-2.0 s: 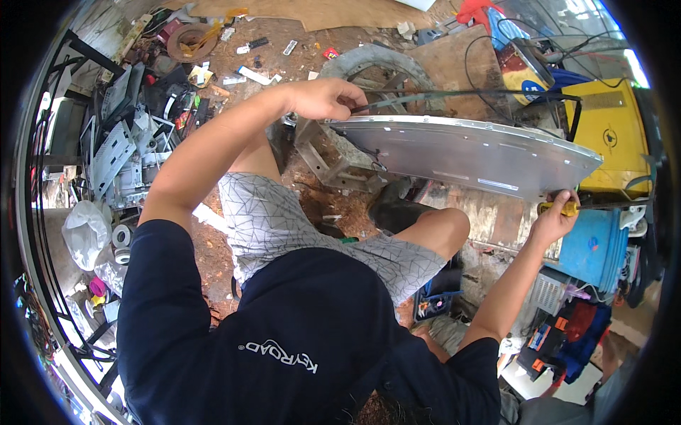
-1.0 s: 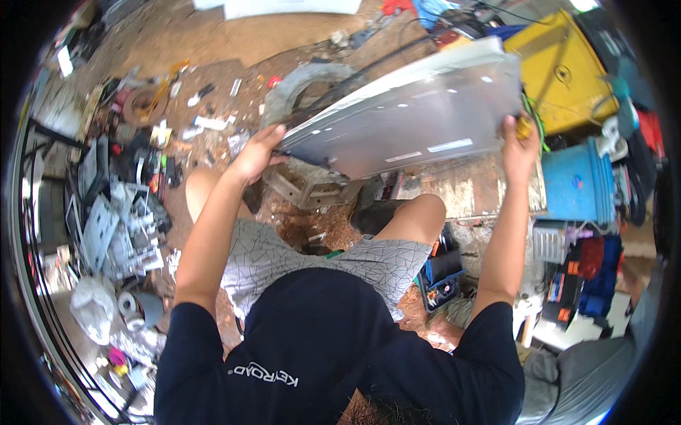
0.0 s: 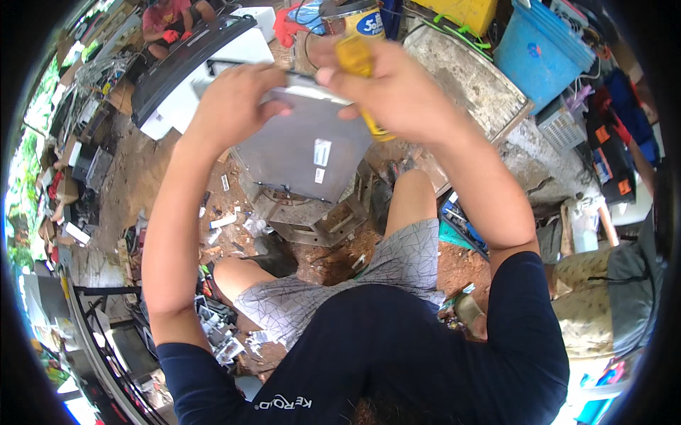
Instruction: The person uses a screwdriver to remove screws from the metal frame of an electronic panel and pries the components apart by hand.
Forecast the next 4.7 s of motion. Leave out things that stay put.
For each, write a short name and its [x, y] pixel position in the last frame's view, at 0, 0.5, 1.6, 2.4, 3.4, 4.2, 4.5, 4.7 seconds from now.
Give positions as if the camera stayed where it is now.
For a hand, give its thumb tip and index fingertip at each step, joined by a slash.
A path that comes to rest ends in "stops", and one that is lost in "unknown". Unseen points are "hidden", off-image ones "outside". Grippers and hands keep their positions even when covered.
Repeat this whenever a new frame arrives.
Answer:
flat metal-backed display panel: [300, 143] [255, 189] [239, 212] [222, 149] [289, 187] [266, 191] [269, 189] [278, 186]
long yellow-handled screwdriver: [354, 58] [328, 178] [305, 165] [372, 118] [243, 64] [199, 105] [215, 104] [235, 95]
left hand: [283, 111]/[278, 85] [200, 174]/[190, 162] [184, 225]/[176, 213] [100, 162]/[107, 150] [269, 201]/[286, 192] [277, 206]/[292, 194] stops
right hand: [331, 76]/[328, 55] [328, 189]/[328, 170] [313, 205]/[315, 193] [357, 163]/[344, 148] [243, 129]/[240, 127] [227, 184]/[225, 172] [234, 177]/[233, 164] [247, 165]/[244, 156]

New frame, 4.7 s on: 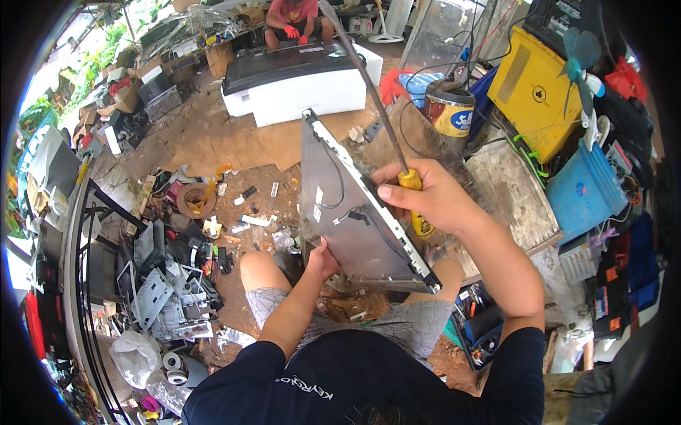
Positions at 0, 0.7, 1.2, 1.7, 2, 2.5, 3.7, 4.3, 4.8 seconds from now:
flat metal-backed display panel: [349, 218] [330, 205] [365, 203] [363, 200] [362, 200] [421, 187] [434, 183] [442, 175] [441, 171]
long yellow-handled screwdriver: [392, 138] [395, 159] [467, 194] [481, 202] [475, 198] [518, 199] [489, 180] [473, 194] [449, 181]
left hand: [323, 234]/[339, 230] [331, 228]/[349, 227] [334, 229]/[352, 226] [333, 231]/[352, 230] [336, 231]/[353, 230] [381, 211]/[398, 215] [391, 215]/[398, 221] [428, 244]/[431, 185] [421, 231]/[429, 176]
right hand: [376, 191]/[368, 183] [391, 197]/[373, 192] [450, 223]/[424, 212] [430, 251]/[431, 233] [428, 245]/[431, 230] [468, 230]/[475, 217] [447, 209]/[456, 173] [426, 224]/[440, 187] [433, 219]/[436, 182]

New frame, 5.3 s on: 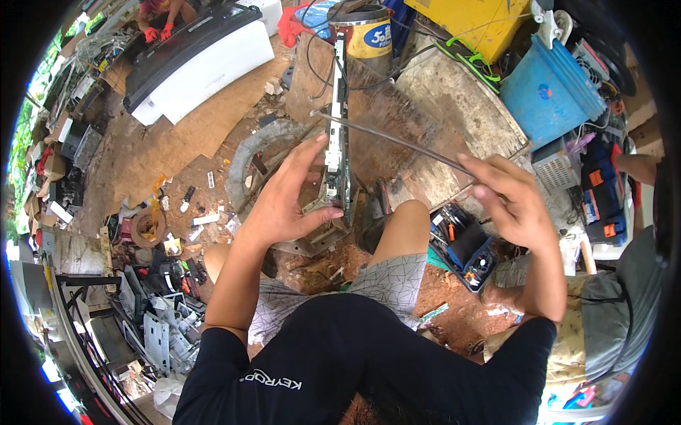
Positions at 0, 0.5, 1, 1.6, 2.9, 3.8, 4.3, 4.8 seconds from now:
flat metal-backed display panel: [337, 127] [339, 128] [333, 132] [329, 131] [316, 126] [308, 122] [326, 121] [322, 113]
long yellow-handled screwdriver: [436, 157] [489, 140] [456, 97] [440, 98] [426, 153] [411, 115] [454, 32] [411, 7]
left hand: [336, 213]/[323, 136] [348, 212]/[330, 138] [356, 213]/[341, 144] [350, 213]/[338, 144] [329, 213]/[311, 152] [325, 191]/[291, 130] [334, 186]/[320, 131] [331, 192]/[321, 140]
right hand: [479, 186]/[462, 156] [570, 161]/[537, 126] [564, 87]/[505, 30] [546, 89]/[486, 26] [478, 164]/[454, 143] [510, 104]/[472, 83] [514, 37]/[492, 18] [484, 2]/outside

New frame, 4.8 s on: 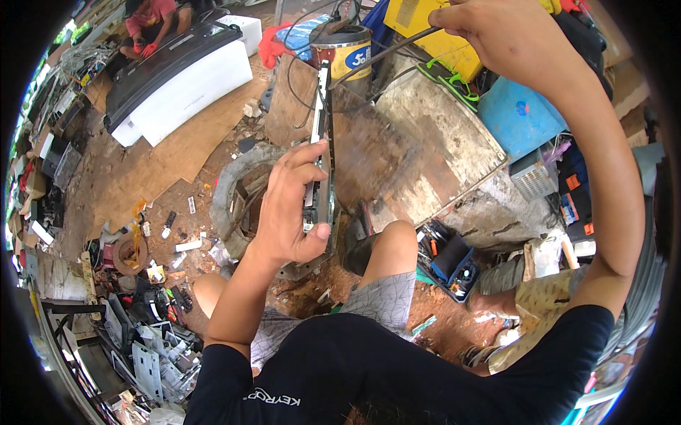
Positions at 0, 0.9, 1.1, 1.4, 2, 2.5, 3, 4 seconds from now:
long yellow-handled screwdriver: [410, 40] [411, 41] [412, 45] [404, 48] [414, 54] [417, 50] [416, 74] [407, 79]
right hand: [480, 38]/[456, 25] [465, 37]/[449, 31] [461, 41]/[449, 34] [445, 40]/[430, 32] [475, 52]/[453, 43] [469, 34]/[451, 28] [467, 64]/[454, 58] [466, 72]/[442, 63]

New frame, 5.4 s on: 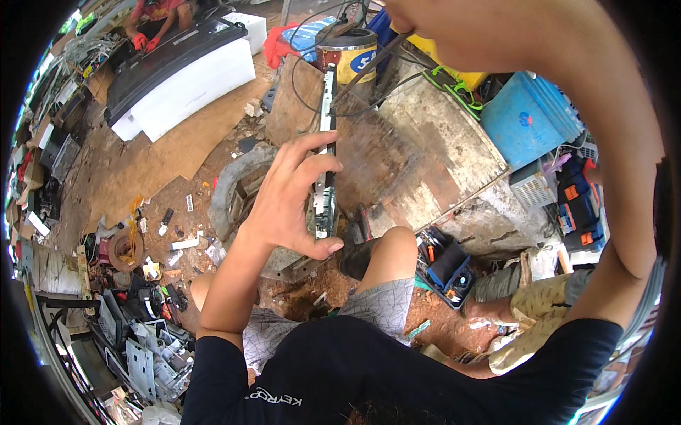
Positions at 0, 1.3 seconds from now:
long yellow-handled screwdriver: [383, 55] [406, 103]
right hand: [467, 47]/[450, 44] [437, 116]/[427, 107]

